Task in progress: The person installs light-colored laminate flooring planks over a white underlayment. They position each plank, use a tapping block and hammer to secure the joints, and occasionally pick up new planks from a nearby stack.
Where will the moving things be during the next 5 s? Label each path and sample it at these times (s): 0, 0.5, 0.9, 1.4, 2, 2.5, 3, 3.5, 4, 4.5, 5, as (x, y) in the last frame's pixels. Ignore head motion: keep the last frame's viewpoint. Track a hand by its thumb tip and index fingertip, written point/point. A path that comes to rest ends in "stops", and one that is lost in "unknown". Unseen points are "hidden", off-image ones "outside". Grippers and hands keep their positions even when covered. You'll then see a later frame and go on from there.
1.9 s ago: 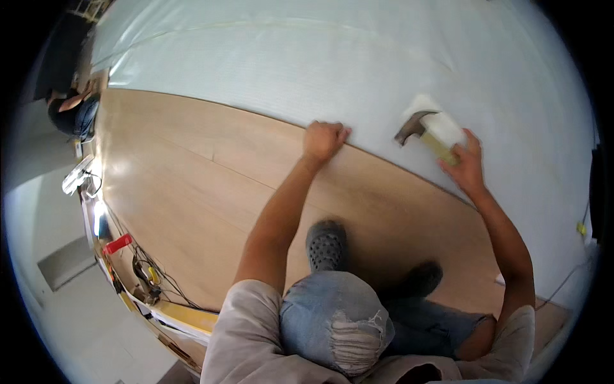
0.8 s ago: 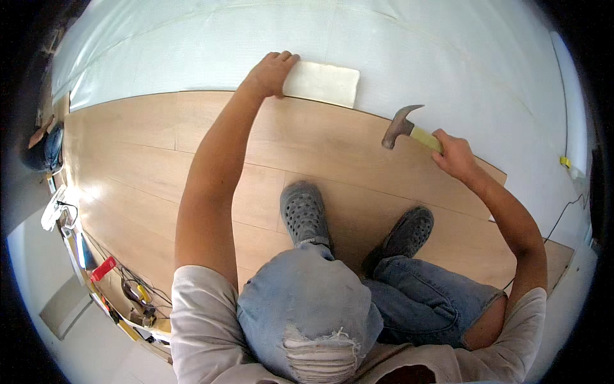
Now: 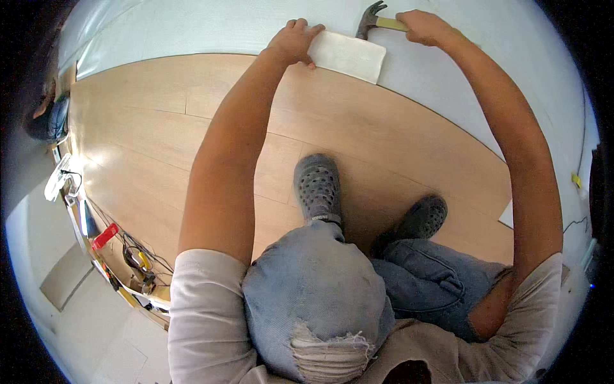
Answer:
claw hammer with yellow-green handle: (382, 22) (392, 9) (389, 27) (479, 56) (489, 87) (458, 234) (464, 217) (465, 209) (451, 219) (450, 220) (450, 227)
white rectangular tapping block: (348, 56) (352, 58) (342, 57) (451, 108) (451, 105) (432, 93) (437, 128) (453, 162) (460, 177) (485, 181) (487, 187)
left hand: (308, 65)/(322, 25) (315, 68)/(324, 30) (306, 64)/(321, 28) (419, 109)/(432, 74) (421, 110)/(431, 76) (397, 95)/(424, 65) (402, 120)/(440, 115) (434, 159)/(455, 153) (449, 157)/(468, 162) (487, 159)/(499, 176) (461, 195)/(488, 191)
right hand: (410, 31)/(402, 18) (415, 30)/(408, 20) (418, 37)/(414, 30) (509, 79)/(507, 77) (511, 104)/(510, 100) (444, 249)/(448, 253) (448, 232)/(458, 236) (458, 229)/(466, 231) (444, 229)/(454, 229) (444, 231)/(454, 231) (445, 236)/(453, 237)

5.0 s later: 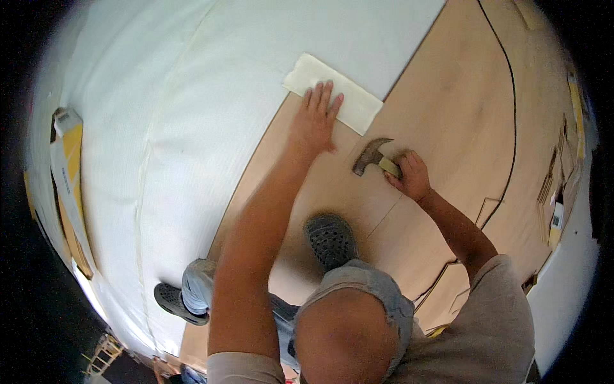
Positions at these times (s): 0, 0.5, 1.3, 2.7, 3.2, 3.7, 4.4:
claw hammer with yellow-green handle: (381, 160) (424, 86) (412, 41) (396, 41) (368, 48) (360, 38) (138, 248)
white rectangular tapping block: (334, 93) (346, 80) (350, 81) (348, 80) (348, 69) (339, 64) (177, 247)
left hand: (332, 146)/(340, 94) (353, 146)/(336, 106) (360, 136)/(343, 98) (363, 143)/(347, 97) (296, 203)/(285, 179) (249, 338)/(243, 340) (253, 331)/(245, 334)
right hand: (389, 175)/(397, 160) (431, 107)/(433, 87) (413, 55)/(416, 50) (402, 60)/(401, 52) (368, 68)/(376, 53) (357, 65)/(362, 51) (164, 258)/(156, 240)

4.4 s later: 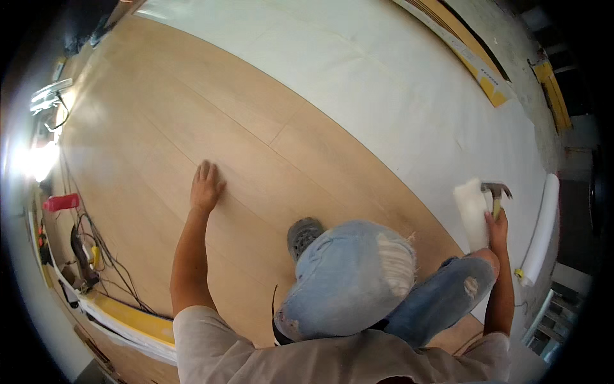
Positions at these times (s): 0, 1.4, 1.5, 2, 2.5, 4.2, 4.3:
claw hammer with yellow-green handle: (496, 200) (279, 45) (274, 39) (300, 62) (305, 68) (310, 75) (310, 75)
white rectangular tapping block: (473, 211) (267, 65) (262, 58) (284, 74) (293, 70) (301, 77) (301, 77)
left hand: (218, 182)/(209, 165) (176, 162)/(166, 154) (178, 165)/(166, 156) (176, 173)/(166, 164) (171, 93)/(172, 83) (247, 35)/(245, 29) (247, 36)/(245, 29)
right hand: (485, 213)/(490, 211) (283, 55)/(293, 56) (277, 48)/(286, 50) (299, 69)/(306, 72) (305, 78)/(312, 73) (320, 21)/(323, 13) (320, 22)/(323, 14)

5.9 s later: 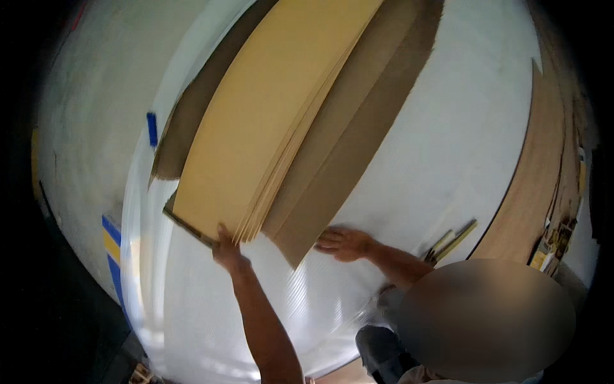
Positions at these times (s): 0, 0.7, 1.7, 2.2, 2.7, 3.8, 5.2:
claw hammer with yellow-green handle: (451, 244) (451, 244) (451, 244) (451, 244) (451, 244) (451, 244) (362, 178)
white rectangular tapping block: (436, 244) (436, 244) (436, 244) (436, 244) (436, 244) (436, 244) (348, 162)
light oak laminate plank: (272, 86) (290, 73) (259, 198) (293, 258) (347, 347) outside (320, 333)
stack of tan-backed laminate planks: (280, 98) (294, 76) (276, 183) (230, 199) stops
left hand: (218, 227)/(219, 226) (231, 232)/(226, 220) (229, 312)/(230, 301) (298, 365)/(292, 352) outside outside (313, 343)/(311, 336)
right hand: (334, 253)/(316, 245) (332, 253)/(314, 246) (345, 238)/(325, 235) (348, 200)/(329, 202) (410, 299)/(388, 303) outside (374, 185)/(360, 177)

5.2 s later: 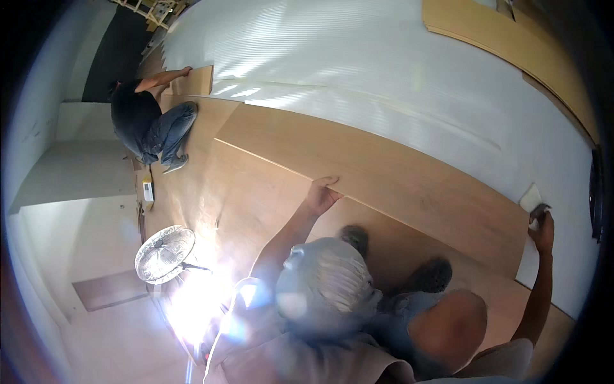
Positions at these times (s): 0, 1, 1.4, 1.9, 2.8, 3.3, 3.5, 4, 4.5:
claw hammer with yellow-green handle: (540, 213) (480, 283) (445, 310) (444, 325) stops
white rectangular tapping block: (532, 203) (467, 316) (462, 310) (454, 323) stops
light oak laminate plank: (389, 182) (356, 166) (362, 172) (405, 189) (403, 195) (396, 188) (406, 187) (391, 176) (362, 159)
left hand: (332, 177)/(343, 174) (349, 189)/(354, 191) (343, 163)/(345, 160) (336, 136)/(336, 124) (332, 131)/(323, 128) (413, 161)/(404, 153) (439, 174)/(430, 164) (421, 157)/(412, 159) (374, 128)/(368, 136)
right hand: (530, 229)/(538, 213) (448, 327)/(454, 323) (466, 297)/(471, 295) (505, 244)/(510, 253) (481, 205)/(488, 202) (506, 205)/(507, 207) (524, 207)/(523, 217) (515, 193)/(515, 204) (478, 169)/(480, 181)

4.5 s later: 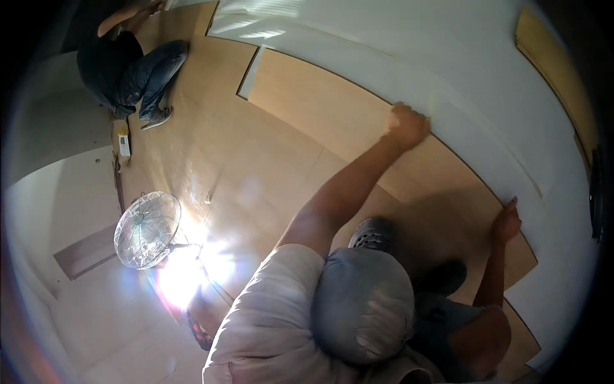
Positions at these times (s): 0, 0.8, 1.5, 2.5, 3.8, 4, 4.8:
claw hammer with yellow-green handle: (450, 333) (450, 333) (450, 333) (466, 316) (494, 317) (521, 245) (449, 58)
white rectangular tapping block: (451, 325) (451, 325) (451, 325) (467, 295) (386, 87) (387, 86) (393, 102)
light oak laminate plank: (403, 149) (396, 148) (450, 210) (404, 156) stops
left hand: (431, 122)/(418, 126) (408, 106)/(395, 113) (384, 104)/(374, 104) (409, 155)/(419, 137) (341, 84)/(375, 53) (344, 84)/(377, 52) (364, 92)/(375, 52)
right hand: (516, 200)/(510, 207) (502, 187)/(500, 192) (477, 247)/(488, 244) (447, 298)/(456, 301) (487, 325)/(495, 322) (523, 274)/(531, 268) (481, 70)/(476, 59)

